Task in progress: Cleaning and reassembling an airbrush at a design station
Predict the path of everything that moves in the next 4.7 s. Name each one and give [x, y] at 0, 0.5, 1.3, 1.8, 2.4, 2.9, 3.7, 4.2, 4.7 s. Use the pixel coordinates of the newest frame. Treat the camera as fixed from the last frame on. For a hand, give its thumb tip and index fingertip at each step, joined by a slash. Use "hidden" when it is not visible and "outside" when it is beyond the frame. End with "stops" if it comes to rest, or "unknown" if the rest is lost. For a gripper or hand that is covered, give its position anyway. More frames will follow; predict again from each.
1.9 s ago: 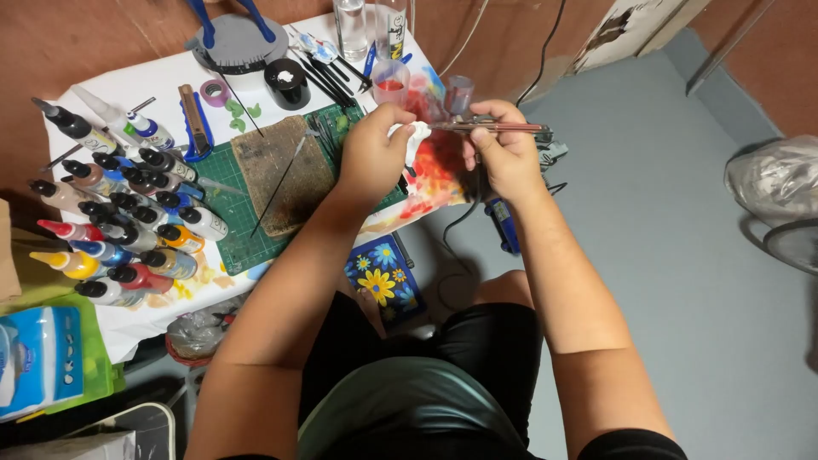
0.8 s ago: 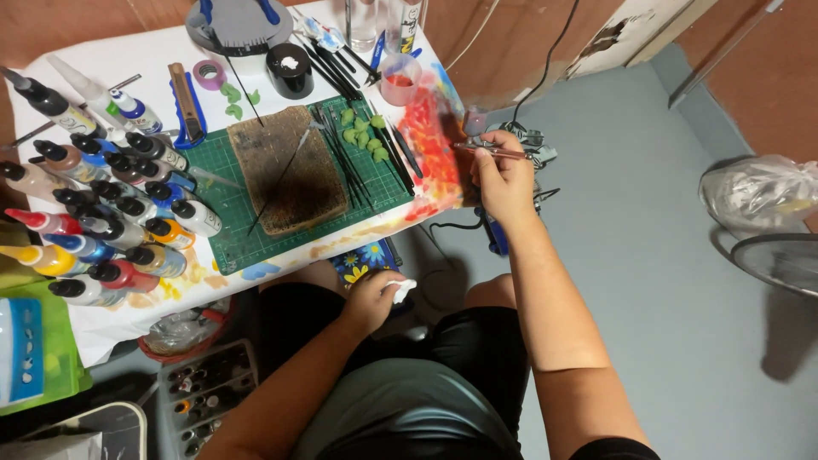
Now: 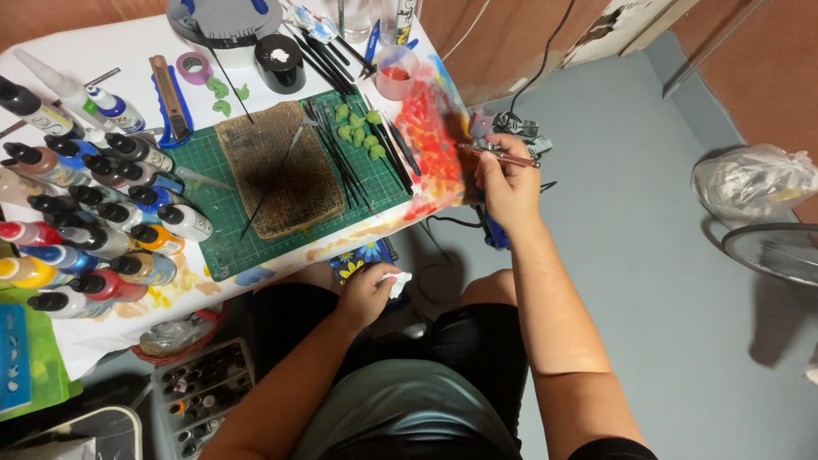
metal airbrush with clear paint cup: [486, 148] [484, 152] [491, 155] [487, 154] [492, 158] [494, 172] [477, 138] [471, 133] [467, 132]
crumpled white tissue: [399, 281] [398, 282] [383, 264] [304, 228] [202, 181] stops
red airbrush rear handle: [516, 160] [517, 161] [526, 169] [517, 168] [525, 171] [527, 210] hidden hidden hidden
left hand: [394, 278]/[399, 270] [394, 278]/[398, 269] [373, 278]/[386, 277] [218, 169]/[212, 168] [360, 225]/[359, 207] [493, 190]/[498, 190] [476, 150]/[490, 156] [478, 145]/[484, 135] [478, 144]/[484, 133]
right hand: [486, 154]/[487, 141] [486, 155]/[488, 143] [493, 159]/[496, 140] [488, 160]/[489, 143] [490, 165]/[492, 152] [504, 189]/[512, 161] [499, 156]/[497, 177] [505, 157]/[506, 151] [489, 148]/[502, 155]

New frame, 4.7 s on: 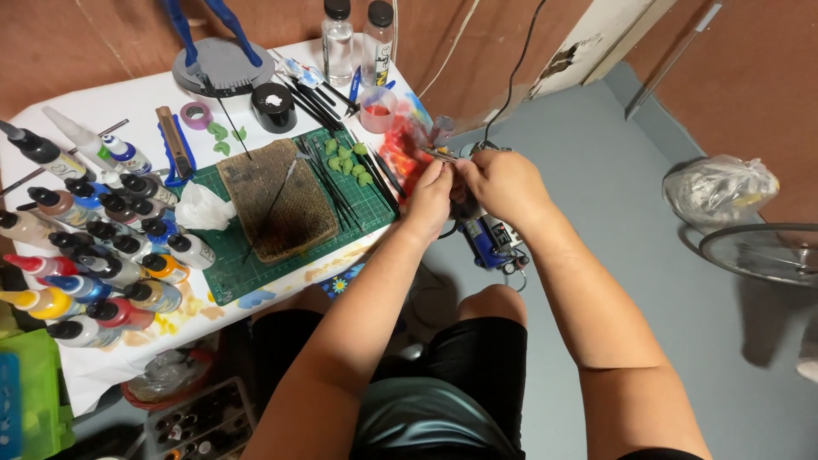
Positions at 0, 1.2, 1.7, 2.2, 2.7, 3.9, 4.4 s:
left hand: [452, 164]/[457, 154] [459, 159]/[461, 150] [454, 162]/[460, 152] [463, 159]/[463, 147] [450, 164]/[462, 161] [443, 164]/[456, 173] [445, 163]/[456, 173]
right hand: [461, 165]/[473, 171] [472, 175]/[479, 170] stops

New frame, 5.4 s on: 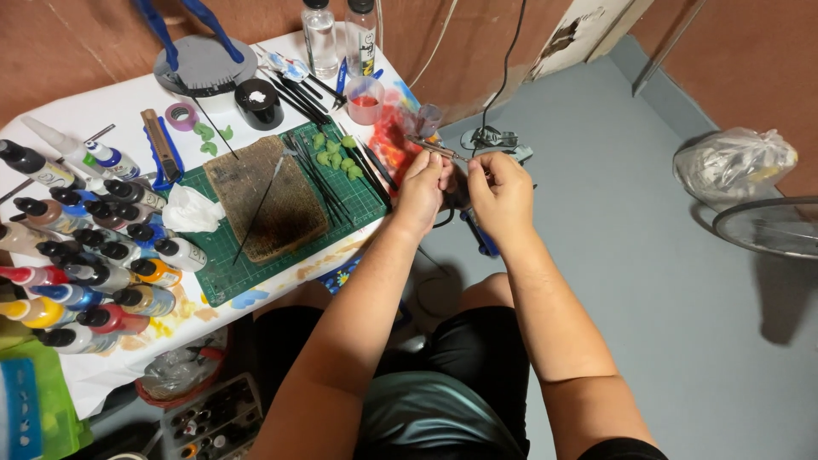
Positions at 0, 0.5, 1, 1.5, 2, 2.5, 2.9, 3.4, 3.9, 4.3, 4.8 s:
red airbrush rear handle: hidden hidden hidden hidden hidden hidden hidden hidden [519, 178] [523, 181] [564, 188]
thin steel airbrush needle: [463, 158] [463, 158] [463, 158] [465, 157] [461, 154] [462, 156] [462, 157] [464, 158] [475, 163] [480, 166] [527, 173]
right hand: [474, 161]/[471, 169] [463, 163]/[466, 163] [477, 164]/[476, 169] [482, 164]/[482, 170] [472, 161]/[473, 158] [464, 158]/[466, 156] [475, 160]/[475, 166] [478, 163]/[478, 169] [502, 170]/[502, 177] [507, 173]/[506, 179] [548, 177]/[543, 181]

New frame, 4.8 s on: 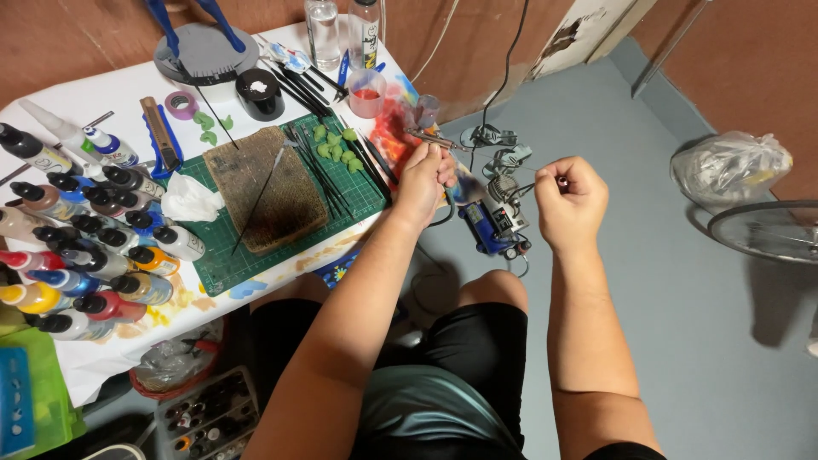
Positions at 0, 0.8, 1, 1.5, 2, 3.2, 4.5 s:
metal airbrush with clear paint cup: [429, 137] [428, 137] [427, 137] [429, 137] [434, 138] [447, 130] [457, 132]
red airbrush rear handle: [562, 184] [531, 222] [518, 227] [488, 212] hidden hidden hidden
thin steel airbrush needle: [527, 169] [525, 188] [524, 190] [467, 176] [418, 138] [413, 133] [426, 121]
left hand: [433, 144]/[444, 154] [431, 142]/[441, 151] [433, 141]/[444, 151] [437, 141]/[448, 151] [443, 144]/[452, 146] [456, 143]/[460, 147] [210, 187]/[211, 193]
right hand: [547, 173]/[542, 177] [538, 193]/[537, 195] [522, 201]/[519, 202] [496, 188]/[491, 185] [455, 166]/[452, 165] [448, 148]/[444, 147] [458, 144]/[456, 143]

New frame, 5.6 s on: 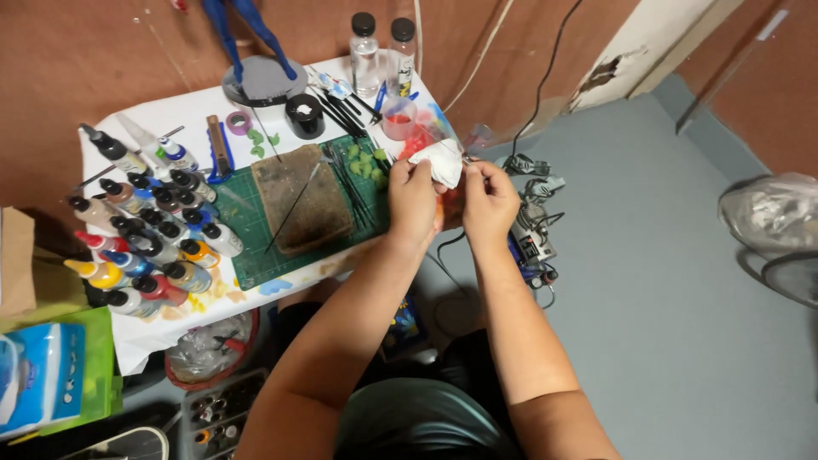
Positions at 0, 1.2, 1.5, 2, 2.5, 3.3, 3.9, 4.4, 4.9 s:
metal airbrush with clear paint cup: [472, 155] [470, 164] [469, 167] [475, 165] [466, 169] [466, 168] [459, 171] [464, 172] [470, 169]
left hand: [424, 162]/[422, 159] [457, 156]/[458, 164] [436, 145]/[437, 155] [462, 165]/[460, 168] [449, 157]/[446, 159] [456, 165]/[455, 167] [440, 152]/[434, 155] [451, 162]/[444, 164] [456, 165]/[452, 171]

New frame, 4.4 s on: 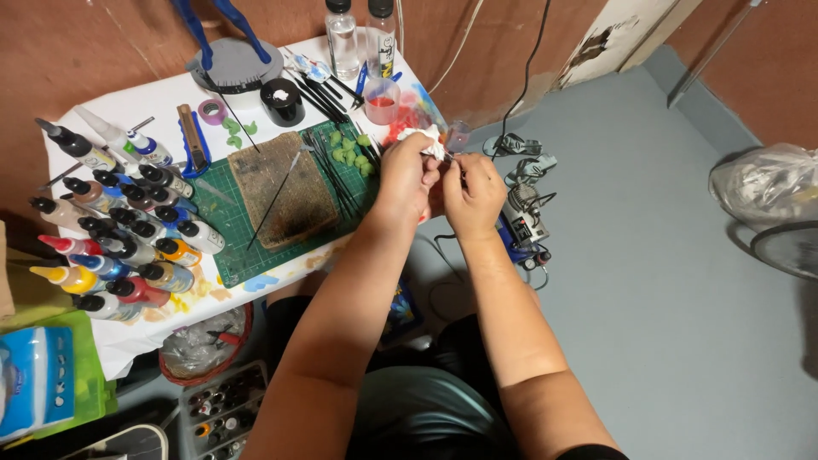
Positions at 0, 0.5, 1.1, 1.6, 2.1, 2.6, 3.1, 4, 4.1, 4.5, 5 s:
crumpled white tissue: [426, 141] [432, 139] [433, 150] [418, 131] [396, 123] [432, 141] [432, 145] [404, 133] [400, 137] [435, 186] [440, 176]
thin steel airbrush needle: [449, 155] hidden hidden [441, 153] [442, 147] hidden hidden [440, 141] [441, 141] [438, 136] [438, 132]
left hand: [438, 144]/[431, 146] [442, 146]/[439, 153] [444, 155]/[440, 155] [425, 132]/[418, 133] [404, 124]/[399, 130] [444, 145]/[437, 148] [444, 151]/[434, 155] [415, 133]/[411, 141] [408, 144]/[403, 150] [448, 196]/[452, 179] [466, 184]/[470, 171]

